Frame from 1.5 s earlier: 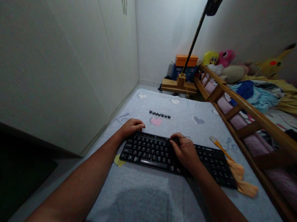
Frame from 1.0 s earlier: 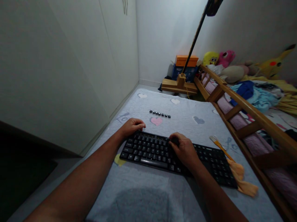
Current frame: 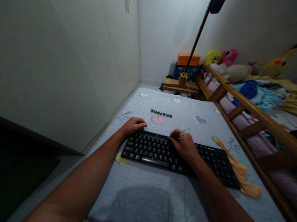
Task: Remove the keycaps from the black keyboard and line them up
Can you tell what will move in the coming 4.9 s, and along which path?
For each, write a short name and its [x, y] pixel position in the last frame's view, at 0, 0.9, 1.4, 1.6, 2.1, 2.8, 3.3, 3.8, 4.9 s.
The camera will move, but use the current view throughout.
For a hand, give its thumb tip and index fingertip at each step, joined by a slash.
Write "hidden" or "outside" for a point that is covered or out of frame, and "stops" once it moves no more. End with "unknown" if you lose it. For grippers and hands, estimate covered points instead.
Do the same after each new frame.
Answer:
wire keycap puller with black handle: [178, 135] [180, 135] [177, 138] [178, 139] [174, 139] [181, 113] [177, 110] [177, 110] [200, 122]
black keycap: hidden [168, 138] [166, 139] [166, 138] [167, 137] [176, 119] [174, 116] stops
left hand: [146, 125]/[145, 129] [159, 138]/[162, 134] [163, 140]/[164, 139] [163, 140]/[163, 139] [165, 140]/[165, 138] [147, 121]/[147, 122] stops
right hand: [171, 139]/[170, 138] [171, 137]/[170, 137] [169, 140]/[168, 140] [173, 140]/[171, 141] [171, 141]/[167, 135] [178, 120]/[177, 119] [175, 118]/[174, 116] [175, 118]/[174, 116] [196, 119]/[188, 125]

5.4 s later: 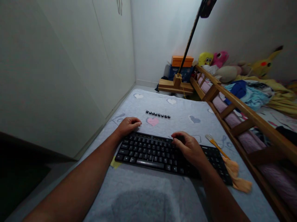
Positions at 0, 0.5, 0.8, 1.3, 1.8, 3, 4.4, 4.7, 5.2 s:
wire keycap puller with black handle: [182, 139] [176, 142] [173, 144] [178, 142] [177, 142] [177, 135] [174, 140] [178, 143] [172, 140]
black keycap: hidden hidden hidden hidden hidden [169, 139] [163, 140] stops
left hand: [142, 124]/[141, 126] [141, 124]/[141, 126] [142, 124]/[141, 126] [142, 124]/[141, 126] [142, 124]/[141, 125] [141, 124]/[141, 126] [161, 142]/[161, 140] [161, 141]/[162, 140] [162, 142]/[164, 139]
right hand: [175, 139]/[172, 137] [170, 144]/[168, 141] [169, 145]/[167, 142] [173, 142]/[171, 141] [172, 143]/[170, 141] [171, 138]/[170, 138] [168, 142]/[166, 142] [174, 142]/[171, 146] [168, 140]/[165, 138]

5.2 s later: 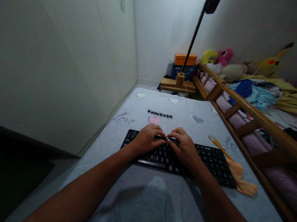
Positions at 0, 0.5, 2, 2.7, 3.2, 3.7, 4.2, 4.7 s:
wire keycap puller with black handle: [174, 140] [180, 111] [177, 110] [183, 108] [199, 138] [188, 145] [185, 146] [186, 147]
black keycap: [166, 139] [177, 118] stops
left hand: [164, 141]/[166, 138] [143, 121]/[141, 123] stops
right hand: [170, 140]/[167, 138] [178, 119]/[177, 118] [175, 118]/[175, 117] [180, 113]/[178, 115] [196, 130]/[190, 133] [181, 145]/[180, 144] stops

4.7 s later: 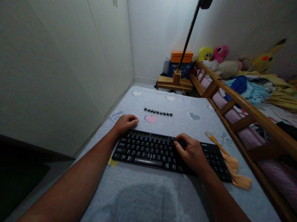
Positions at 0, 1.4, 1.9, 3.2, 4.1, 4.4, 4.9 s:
wire keycap puller with black handle: [182, 144] [183, 144] [185, 142] [184, 141] [182, 140] [181, 139] [182, 135]

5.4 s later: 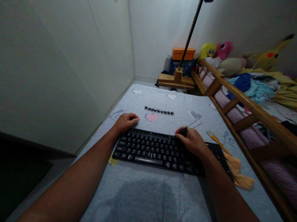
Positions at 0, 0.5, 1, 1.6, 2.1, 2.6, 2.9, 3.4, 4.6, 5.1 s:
wire keycap puller with black handle: [185, 131] [183, 135] [181, 137] [180, 138] [185, 120] [178, 107] [177, 106] [178, 106] [193, 138] [189, 142]
black keycap: hidden [172, 137] [170, 138] [169, 136] [178, 123] [175, 113] stops
left hand: [139, 120]/[139, 122] [165, 138]/[167, 132] [168, 140]/[169, 139] [168, 139]/[169, 137] [155, 125]/[156, 121] [140, 118]/[139, 119] stops
right hand: [177, 134]/[176, 135] [175, 137]/[173, 137] [174, 138]/[172, 139] [178, 140]/[170, 134] [180, 125]/[178, 123] [178, 114]/[176, 113] [177, 115]/[175, 113] [177, 115]/[175, 113] [186, 138]/[184, 137] [182, 142]/[181, 142]

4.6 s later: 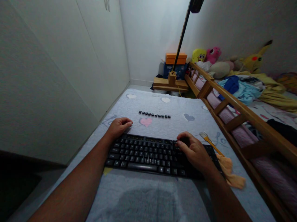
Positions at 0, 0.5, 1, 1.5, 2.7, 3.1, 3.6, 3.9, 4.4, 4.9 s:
wire keycap puller with black handle: [185, 141] [182, 145] [179, 147] [182, 145] [182, 144] [179, 144] [177, 146] [178, 146] [183, 145] [183, 144]
right hand: [179, 141]/[177, 140] [175, 146]/[174, 145] [174, 147]/[173, 147] [176, 145]/[175, 144] [177, 144]/[175, 145] [176, 146]/[173, 145] [174, 147]/[171, 144] [174, 146]/[172, 145] [179, 147]/[174, 145] [178, 145]/[174, 144]

